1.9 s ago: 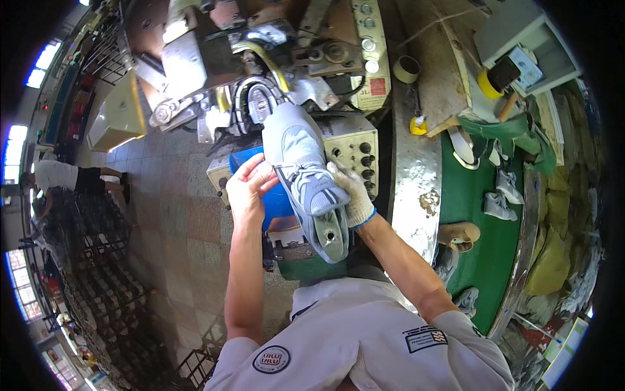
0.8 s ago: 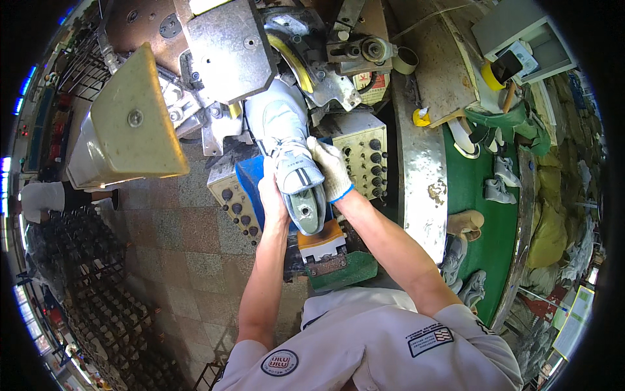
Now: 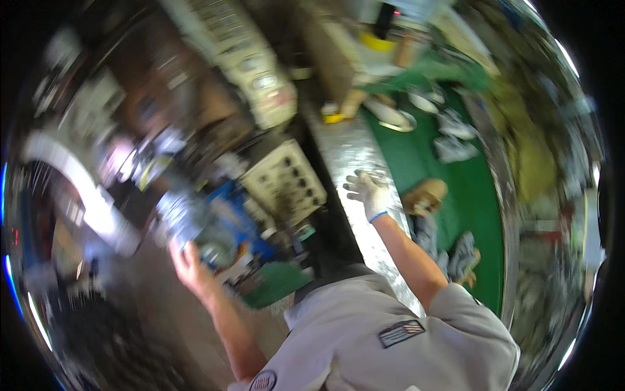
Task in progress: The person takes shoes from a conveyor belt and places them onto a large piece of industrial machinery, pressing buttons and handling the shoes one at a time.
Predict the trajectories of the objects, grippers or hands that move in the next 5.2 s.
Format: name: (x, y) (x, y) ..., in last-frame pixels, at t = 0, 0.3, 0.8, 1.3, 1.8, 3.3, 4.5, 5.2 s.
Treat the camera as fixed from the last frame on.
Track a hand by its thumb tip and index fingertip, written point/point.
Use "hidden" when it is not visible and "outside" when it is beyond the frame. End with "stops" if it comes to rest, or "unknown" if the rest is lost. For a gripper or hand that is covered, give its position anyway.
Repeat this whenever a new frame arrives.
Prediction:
grey sneaker with striped tongue: (195, 230) (171, 228) (176, 230) (182, 232) (217, 236) hidden (224, 301) (413, 233)
grey sneaker with white laces: (454, 150) (454, 150) (452, 159) (414, 171) (251, 223) (211, 204) (222, 256) (222, 256)
left hand: (190, 242)/(186, 234) (190, 233)/(175, 231) (185, 221)/(173, 218) (192, 237)/(181, 232) (195, 245)/(194, 235) (190, 226)/(207, 218) (210, 333)/(208, 306) (395, 206)/(382, 201)
right hand: (363, 172)/(355, 172) (439, 180)/(436, 182) (450, 155)/(450, 161) (422, 178)/(405, 170) (270, 203)/(259, 203) (217, 192)/(216, 189) (260, 273)/(227, 256) (438, 201)/(425, 202)

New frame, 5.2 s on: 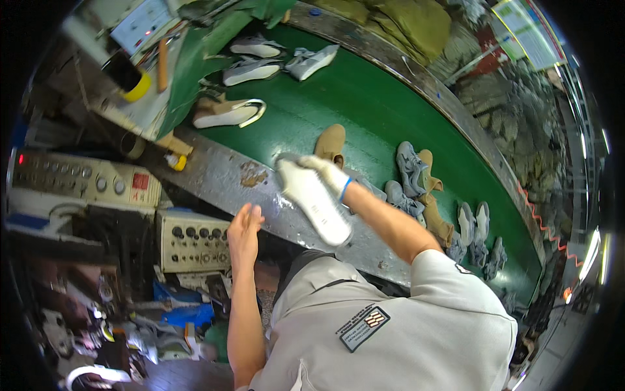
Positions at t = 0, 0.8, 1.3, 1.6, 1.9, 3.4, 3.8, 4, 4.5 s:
grey sneaker with striped tongue: (312, 200) (394, 166) stops
tan ankle boot: (228, 111) (232, 113) (228, 128) (217, 213) (174, 307) (142, 338) stops
left hand: (255, 209)/(250, 207) (268, 259)/(266, 259) (247, 281)/(245, 278) (188, 269)/(189, 261) (153, 302)/(156, 297) (151, 336)/(153, 319) (155, 329)/(156, 318) (154, 333)/(160, 315) (193, 334)/(196, 330)
right hand: (304, 158)/(295, 168) (225, 108)/(228, 126) (240, 124)/(239, 129) (233, 197)/(224, 199) (180, 277)/(183, 287) (140, 315)/(140, 301) (135, 313)/(130, 299) (137, 312)/(134, 300) (164, 294)/(164, 285)

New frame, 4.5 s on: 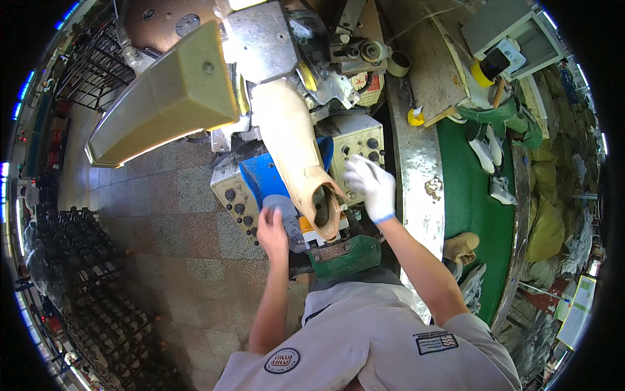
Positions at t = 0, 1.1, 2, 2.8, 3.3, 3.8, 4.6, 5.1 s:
grey sneaker with white laces: (283, 217) (352, 246) (460, 234) stops
tan ankle boot: (295, 156) (295, 156) hidden (357, 203) (343, 208) (343, 208) hidden hidden
grey sneaker on green last: (502, 192) (502, 192) (502, 192) (496, 213) (405, 195) (311, 160) (293, 150) (296, 158)
left hand: (278, 209)/(273, 208) (322, 251)/(326, 243) (257, 192)/(234, 181) (346, 162)/(339, 154) (354, 161)/(353, 160) (260, 154)/(247, 139) (266, 160)/(293, 156) (279, 192)/(277, 191)
right hand: (361, 164)/(354, 158) (395, 207)/(372, 199) (481, 197)/(477, 207) (489, 224)/(483, 211) (411, 190)/(393, 174) (326, 146)/(314, 131) (309, 150)/(304, 140) (342, 154)/(335, 147)

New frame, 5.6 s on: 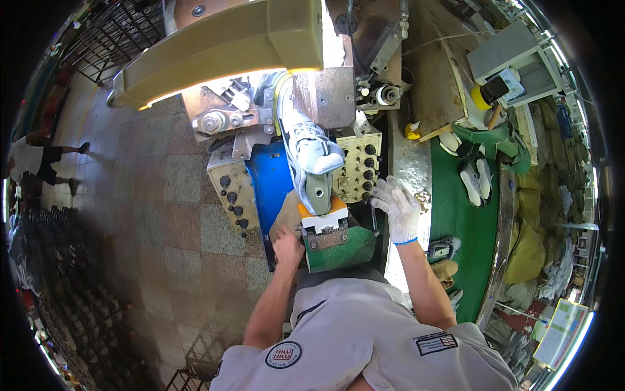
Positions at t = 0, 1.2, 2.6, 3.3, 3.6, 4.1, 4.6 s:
tan ankle boot: (288, 217) (360, 241) (449, 301) stops
grey sneaker on green last: (309, 152) (309, 152) (461, 246) (442, 226) (444, 234) stops
grey mesh sneaker: (471, 184) (471, 184) (471, 184) (471, 184) (466, 194) (467, 194) (374, 187)
left hand: (293, 242)/(281, 226) (374, 307)/(370, 289) (448, 237)/(447, 246) (339, 211)/(330, 203) (347, 226)/(339, 219) (369, 206)/(363, 202) (340, 155)/(335, 155)
right hand: (397, 187)/(389, 178) (386, 218)/(356, 196) (481, 251)/(476, 235) (446, 205)/(446, 211) (469, 186)/(460, 195) (467, 203)/(459, 193) (392, 175)/(374, 170)

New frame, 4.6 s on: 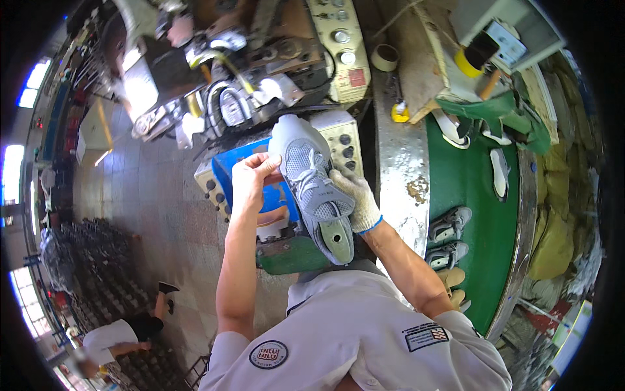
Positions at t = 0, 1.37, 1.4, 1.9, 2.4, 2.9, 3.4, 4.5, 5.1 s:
grey mesh sneaker: (311, 186) (242, 147) (242, 147) (246, 146) (237, 163) (235, 154) (237, 148) (338, 239) (413, 225)
left hand: (278, 156)/(278, 156) (234, 156)/(245, 146) (236, 156)/(246, 147) (239, 154)/(249, 145) (241, 174)/(227, 158) (257, 169)/(233, 155) (255, 168)/(226, 156) (288, 208)/(304, 202) (373, 195)/(369, 187)
right hand: (334, 171)/(321, 166) (260, 132)/(256, 137) (261, 132)/(257, 139) (261, 132)/(258, 140) (304, 169)/(310, 157) (297, 215)/(308, 192) (297, 216)/(305, 193) (368, 210)/(348, 181) (421, 200)/(414, 192)

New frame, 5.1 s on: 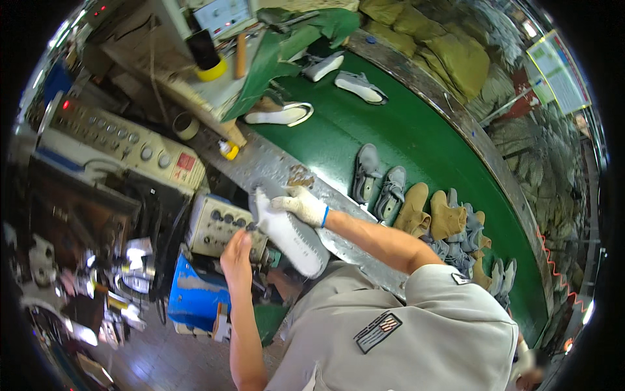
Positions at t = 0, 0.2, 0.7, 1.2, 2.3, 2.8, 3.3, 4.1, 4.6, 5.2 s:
grey mesh sneaker: (287, 227) (336, 160) (347, 109) (358, 117) stops
grey mesh sneaker: (360, 87) (360, 87) (360, 87) (370, 95) (188, 289) (150, 303) (153, 298) (160, 298) (162, 299) (147, 305)
left hand: (244, 241)/(241, 236) (218, 283)/(207, 280) (227, 305)/(220, 306) (222, 304)/(219, 304) (164, 288)/(168, 288) (143, 310)/(135, 304) (154, 309)/(159, 294) (157, 306)/(165, 291) (155, 305)/(164, 290) (181, 299)/(160, 310)
right hand: (276, 202)/(274, 199) (317, 148)/(323, 144) (337, 102)/(344, 104) (361, 89)/(362, 98) (190, 268)/(188, 259) (149, 283)/(146, 273) (152, 281)/(154, 280) (159, 281)/(160, 280) (156, 279)/(157, 279) (219, 299)/(207, 281)

